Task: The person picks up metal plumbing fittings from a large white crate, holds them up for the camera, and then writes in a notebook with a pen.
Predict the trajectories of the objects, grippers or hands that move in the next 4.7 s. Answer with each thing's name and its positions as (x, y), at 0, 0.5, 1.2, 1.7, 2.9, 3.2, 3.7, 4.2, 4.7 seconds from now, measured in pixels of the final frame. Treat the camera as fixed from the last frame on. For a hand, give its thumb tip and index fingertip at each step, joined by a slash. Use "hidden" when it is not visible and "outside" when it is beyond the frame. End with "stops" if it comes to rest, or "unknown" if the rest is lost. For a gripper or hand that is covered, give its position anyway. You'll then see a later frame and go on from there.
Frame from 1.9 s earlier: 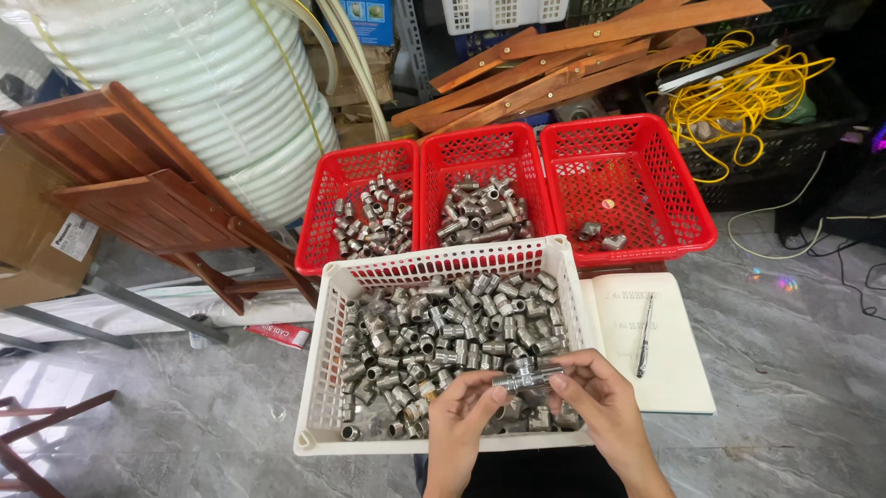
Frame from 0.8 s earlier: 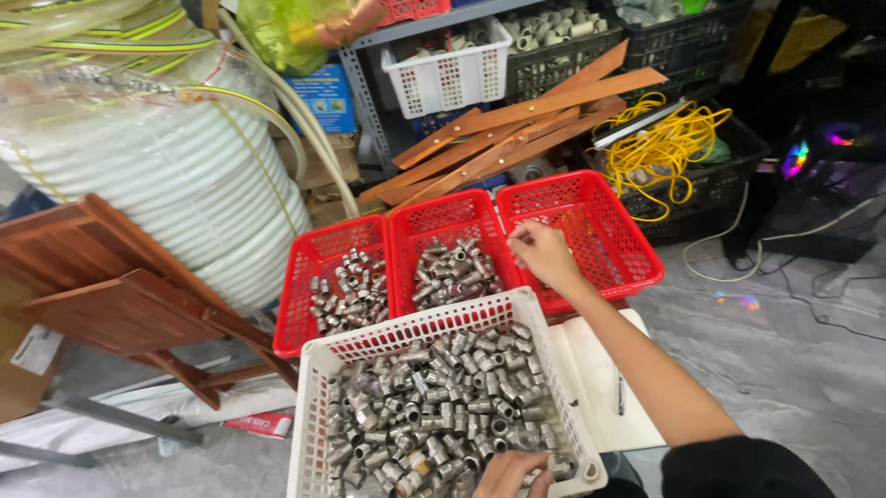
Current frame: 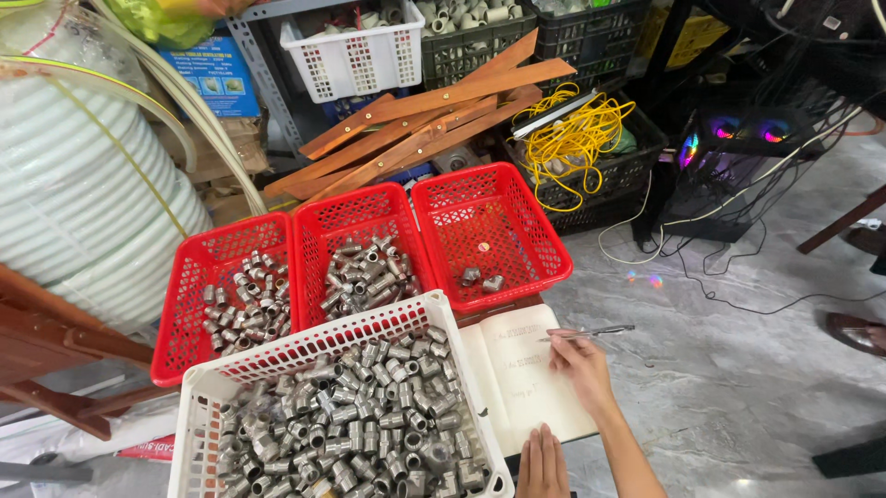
silver and black pen: (588, 333) (585, 357) (591, 361) (531, 389) (505, 403) stops
straight metal threaded fitting: hidden hidden hidden hidden (391, 447) (380, 464) (388, 468) (385, 477) (394, 477)
right hand: (557, 341)/(551, 335) (558, 356)/(573, 366) (562, 346)/(572, 354) (557, 365)/(535, 352) (406, 427)/(394, 429) (400, 441)/(391, 444) (405, 485)/(403, 448) outside/(386, 463) outside/(401, 468)

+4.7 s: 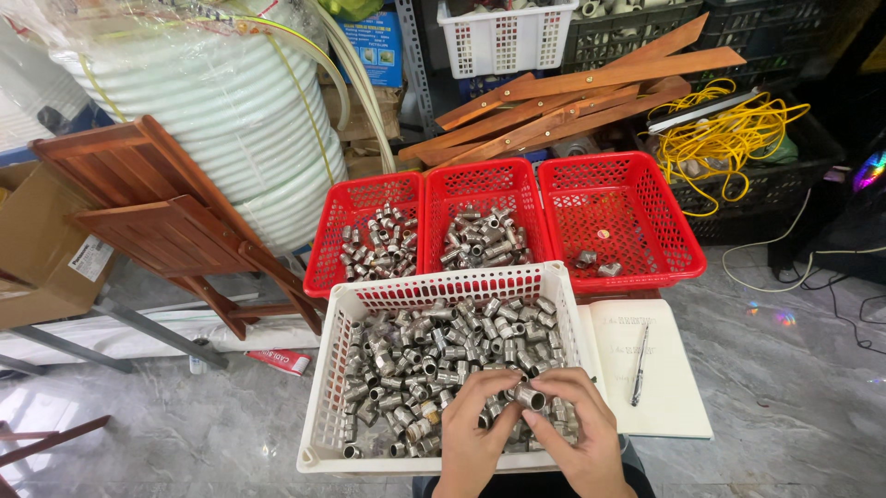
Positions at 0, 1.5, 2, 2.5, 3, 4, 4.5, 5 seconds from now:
straight metal threaded fitting: (529, 397) (527, 403) (538, 389) (530, 390) (516, 368) (404, 267) hidden hidden
left hand: (519, 406)/(522, 385) (520, 408)/(524, 384) (535, 417)/(534, 399) (525, 405)/(519, 385) (527, 380)/(518, 355) (407, 281)/(400, 270) (370, 249)/(377, 245) (621, 400)/(622, 385)
right hand: (533, 417)/(536, 391) (546, 410)/(533, 404) (554, 400)/(539, 375) (550, 410)/(544, 392) (524, 385)/(515, 358) (485, 394)/(476, 376) (529, 421)/(520, 405) (641, 356)/(645, 337)

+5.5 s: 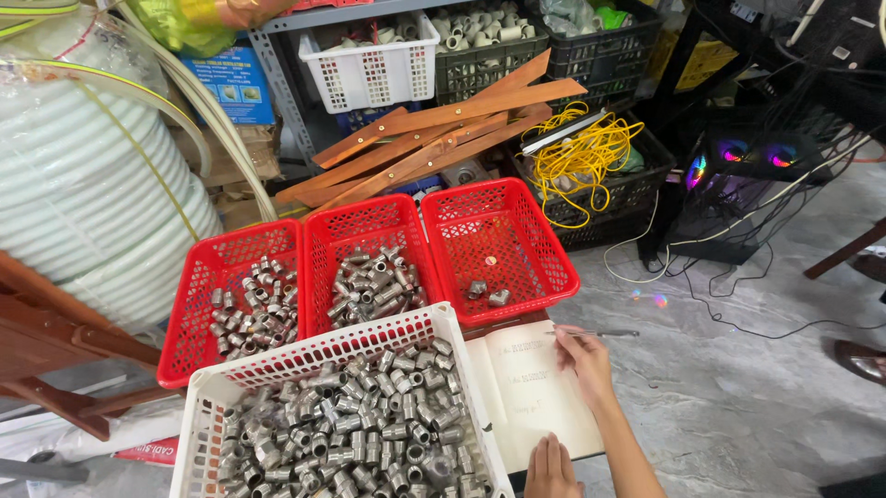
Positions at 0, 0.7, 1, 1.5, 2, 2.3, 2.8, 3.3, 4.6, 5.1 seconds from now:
silver and black pen: (595, 333) (576, 340) (576, 343) (529, 381) stops
straight metal threaded fitting: hidden hidden hidden hidden hidden (443, 421) (411, 451) (406, 461) (412, 463) (414, 469)
left hand: (574, 476)/(563, 449) (566, 467)/(562, 453) (564, 473)/(561, 449) (517, 478)/(517, 465) (432, 423)/(440, 407) (439, 440)/(438, 415) (406, 478)/(399, 450) (403, 488)/(395, 467) (409, 478)/(404, 455) (406, 479)/(408, 454)
right hand: (563, 334)/(559, 333) (555, 338)/(568, 354) (553, 335)/(563, 347) (551, 364)/(532, 349) (554, 377)/(546, 360) (495, 415)/(482, 390) (433, 464)/(429, 433) (427, 459)/(407, 427) (429, 482)/(432, 439) (412, 493)/(415, 457)

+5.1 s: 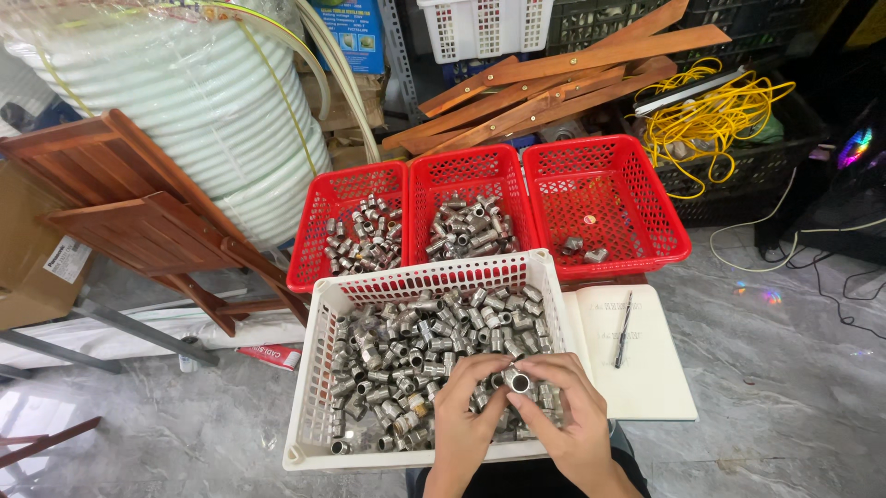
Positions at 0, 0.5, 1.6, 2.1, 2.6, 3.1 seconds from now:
right hand: (516, 399)/(523, 368) (536, 382)/(530, 356) (522, 391)/(503, 381) (530, 397)/(525, 396) (535, 399)/(526, 399) (536, 382)/(516, 371)

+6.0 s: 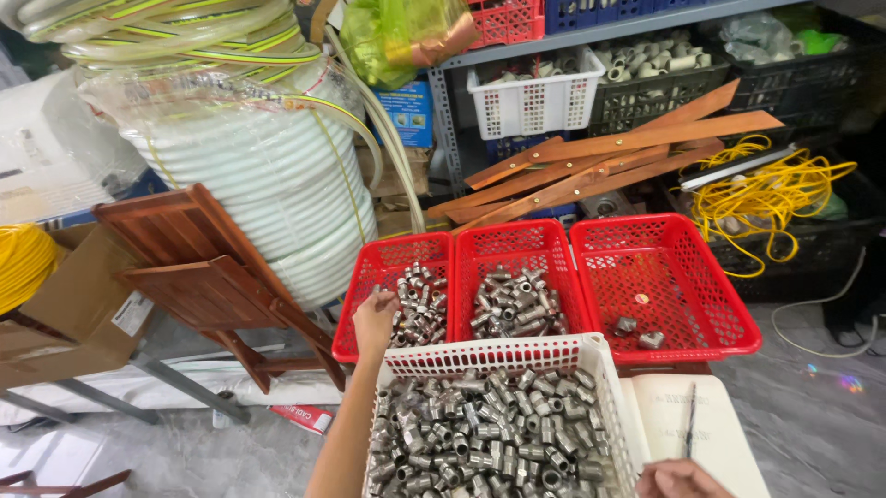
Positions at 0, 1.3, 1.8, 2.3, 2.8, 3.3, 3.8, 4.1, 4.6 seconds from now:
silver and black pen: (689, 421) (811, 420) (799, 420) (787, 426) (722, 442) (709, 440) stops
metal elbow fitting: hidden hidden hidden hidden hidden hidden (526, 429) (508, 430) (531, 437)
left hand: (395, 305)/(395, 299) outside outside outside (635, 489)/(626, 469) (628, 474)/(607, 467) (525, 440)/(533, 425) (508, 446)/(516, 423) (540, 467)/(528, 424)

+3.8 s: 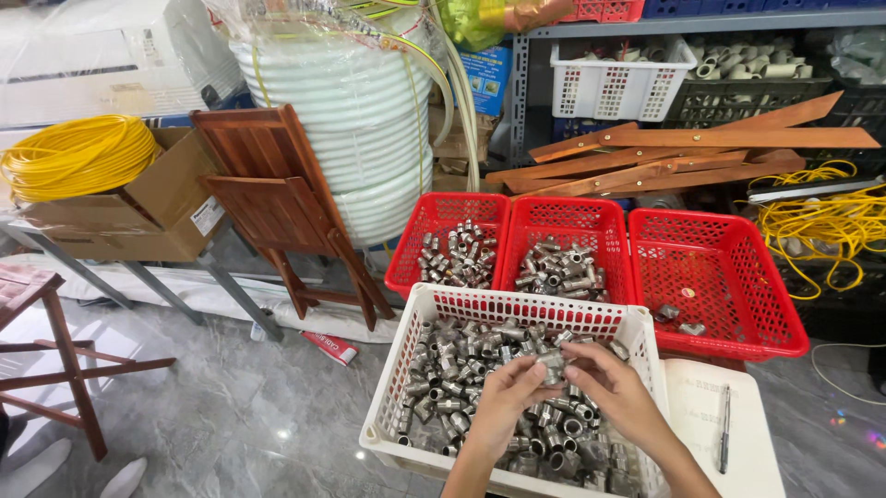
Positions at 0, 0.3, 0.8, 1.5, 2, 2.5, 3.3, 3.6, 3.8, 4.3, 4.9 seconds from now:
metal elbow fitting: (550, 367) (533, 364) (554, 372) (555, 379) (552, 393) (565, 390) (575, 395) (584, 398) (582, 401) (573, 401) (622, 366)
left hand: (549, 372)/(557, 364) (532, 373)/(542, 359) (559, 395)/(554, 358) (556, 393)/(554, 367) (545, 395)/(552, 369) (562, 404)/(560, 375) (578, 421)/(573, 387) (574, 419)/(570, 390) (572, 418)/(572, 390) (569, 416)/(563, 387) (578, 421)/(575, 400)
right hand: (574, 377)/(565, 345) (549, 377)/(540, 349) (572, 374)/(567, 372) (567, 381)/(566, 396) (557, 422)/(560, 394) (582, 410)/(571, 386) (580, 418)/(576, 379) (591, 419)/(584, 391) (590, 421)/(584, 394) (584, 428)/(580, 392) (641, 385)/(640, 365)

